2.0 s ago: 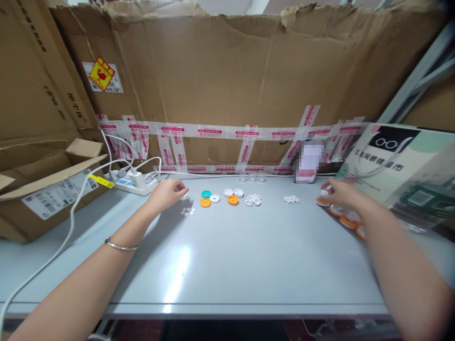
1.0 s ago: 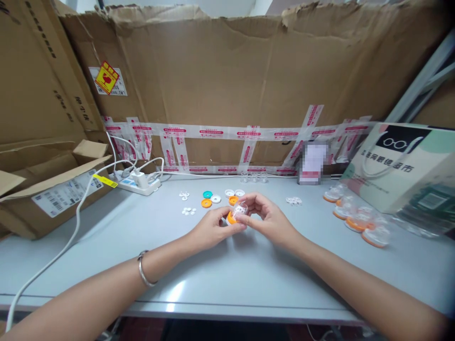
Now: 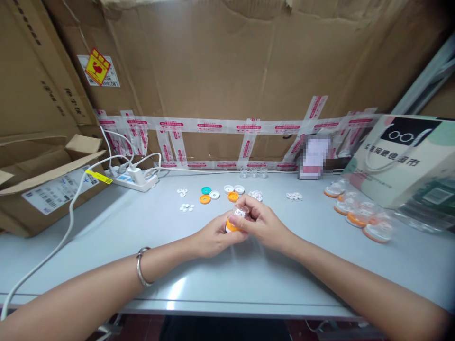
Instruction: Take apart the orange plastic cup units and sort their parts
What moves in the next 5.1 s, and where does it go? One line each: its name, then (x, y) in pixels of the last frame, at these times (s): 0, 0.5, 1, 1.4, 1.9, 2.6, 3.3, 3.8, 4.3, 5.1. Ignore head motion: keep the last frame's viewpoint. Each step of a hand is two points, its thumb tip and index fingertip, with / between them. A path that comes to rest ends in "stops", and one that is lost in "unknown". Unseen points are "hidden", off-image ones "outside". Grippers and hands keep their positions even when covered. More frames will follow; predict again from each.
clear plastic cup: (239, 214) (235, 215) (231, 216) (231, 216) (268, 172) stops
white lens basket holder: hidden hidden hidden hidden (231, 217) (229, 215) (231, 214) (232, 189) (236, 196) (227, 199)
left hand: (247, 232)/(249, 228) (241, 234)/(236, 227) (232, 229)/(232, 221) (231, 229)/(231, 222) (235, 234)/(231, 220) (232, 233)/(230, 221) (235, 231)/(231, 221) (235, 232)/(234, 214) (232, 209)/(236, 191) (225, 205)/(233, 195)
right hand: (231, 220)/(239, 216) (228, 223)/(234, 219) (232, 228)/(226, 218) (228, 224)/(229, 207) (263, 177)/(269, 169) (269, 172)/(273, 166) (229, 220)/(230, 219) (227, 192)/(229, 190) (229, 205)/(241, 200) (233, 200)/(227, 199)

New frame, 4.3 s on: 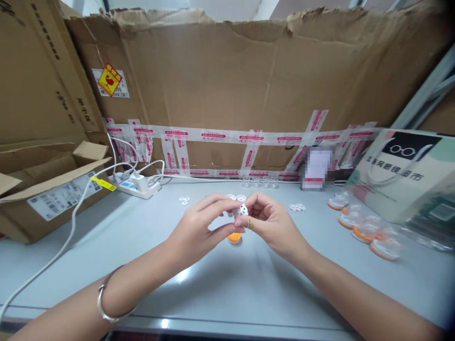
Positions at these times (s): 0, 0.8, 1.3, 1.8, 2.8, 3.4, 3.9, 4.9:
white lens basket holder: (242, 210) (233, 213) (235, 220) (236, 221) (234, 220) (220, 200) (218, 200) (231, 214)
white perforated basket cover: hidden hidden hidden hidden (237, 221) (260, 189) (269, 209) hidden
left hand: (238, 223)/(243, 205) (231, 218)/(239, 209) (227, 224)/(237, 219) (226, 224)/(239, 220) (233, 226)/(237, 218) (222, 206)/(224, 199) (218, 200)/(222, 195) (232, 222)/(235, 214)
right hand: (235, 219)/(247, 214) (239, 214)/(233, 212) (238, 219)/(227, 215) (238, 221)/(227, 213) (232, 218)/(234, 223) (259, 191)/(264, 190) (267, 211)/(272, 208) (235, 213)/(237, 216)

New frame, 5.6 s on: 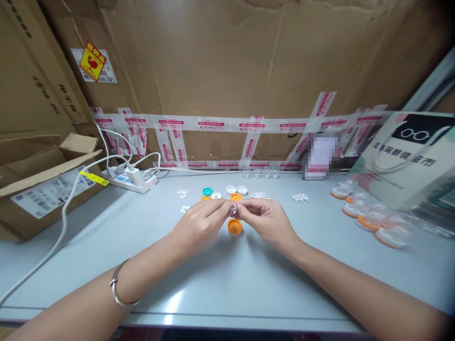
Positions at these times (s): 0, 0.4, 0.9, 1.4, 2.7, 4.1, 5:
orange plastic cap: (235, 227) (235, 227) (235, 227) (235, 227) (235, 227) (236, 215) (240, 204)
white lens basket holder: (233, 209) (233, 210) (231, 208) (222, 202) (284, 185) hidden hidden
white perforated basket cover: (235, 209) (234, 210) (233, 208) (267, 184) (266, 198) stops
left hand: (227, 213)/(234, 208) (226, 213)/(234, 210) (224, 210)/(232, 211) (223, 197)/(222, 199) (233, 216)/(234, 213) (233, 237)/(233, 226) (236, 243)/(230, 228)
right hand: (234, 209)/(227, 204) (235, 208)/(227, 204) (232, 208)/(232, 211) (269, 186)/(268, 187) (280, 185)/(282, 183) (238, 222)/(234, 213) (240, 209)/(245, 203)

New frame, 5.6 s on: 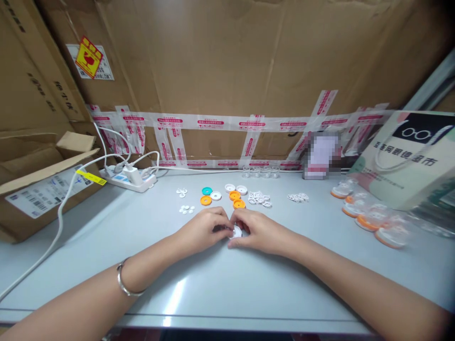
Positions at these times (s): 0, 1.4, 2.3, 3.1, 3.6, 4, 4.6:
small white gear: hidden hidden hidden (184, 195) (185, 201) (185, 207) (186, 216)
left hand: (232, 232)/(236, 234) (228, 235)/(226, 236) (224, 236)/(222, 239) (173, 209)/(174, 212) (199, 206)/(201, 206) (195, 213)/(195, 215) (235, 241)/(226, 231)
right hand: (228, 247)/(234, 231) (227, 251)/(234, 235) (227, 249)/(235, 237) (231, 248)/(231, 233) (229, 252)/(231, 232) (236, 252)/(230, 229) (236, 233)/(235, 237)

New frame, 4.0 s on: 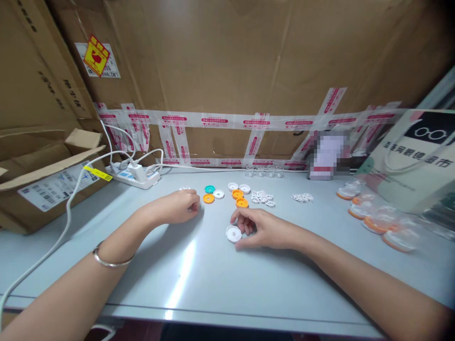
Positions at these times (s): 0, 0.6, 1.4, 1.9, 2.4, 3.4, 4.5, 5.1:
small white gear: hidden hidden (237, 219) (222, 203) (192, 214) hidden (189, 219) (189, 219)
left hand: (198, 211)/(198, 212) (238, 239)/(229, 229) (239, 236)/(231, 222) (219, 204)/(222, 208) (188, 208)/(187, 211) (233, 232)/(226, 234) (194, 199)/(197, 201) (156, 197)/(155, 201)
right hand: (239, 250)/(233, 227) (239, 231)/(238, 235) (241, 222)/(238, 223) (234, 213)/(233, 210) (243, 244)/(235, 229) (236, 242)/(235, 231) stops

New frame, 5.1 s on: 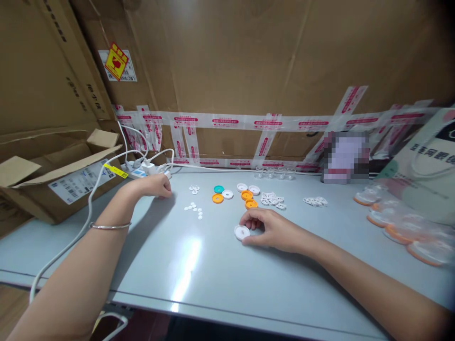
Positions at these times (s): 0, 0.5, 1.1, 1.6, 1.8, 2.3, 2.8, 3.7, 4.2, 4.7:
white round base disc: (242, 232) (242, 232) (254, 196) (249, 199) (247, 203) (226, 197) (227, 200) (227, 204) stops
small white center gear: hidden hidden (244, 232) (242, 239) (241, 240) (241, 240) (241, 240) (193, 191) (195, 187) hidden
orange and clear cup unit: (429, 252) (429, 252) (429, 252) (429, 252) (429, 252) (429, 252) (429, 252) (429, 252) (449, 259) (343, 245)
left hand: (167, 195)/(167, 198) (164, 192)/(163, 195) (241, 230)/(244, 229) (240, 240)/(240, 241) (245, 234)/(242, 225) (227, 204)/(231, 207) (239, 225)/(244, 219) (190, 192)/(191, 192) (199, 182)/(194, 184) (215, 191)/(213, 193)
right hand: (245, 242)/(243, 230) (245, 240)/(242, 228) (254, 204)/(252, 191) (253, 207)/(248, 192) (250, 211)/(247, 196) (250, 204)/(250, 193) (262, 189)/(260, 186) (300, 166)/(297, 166) (451, 235)/outside (340, 253)/(349, 239)

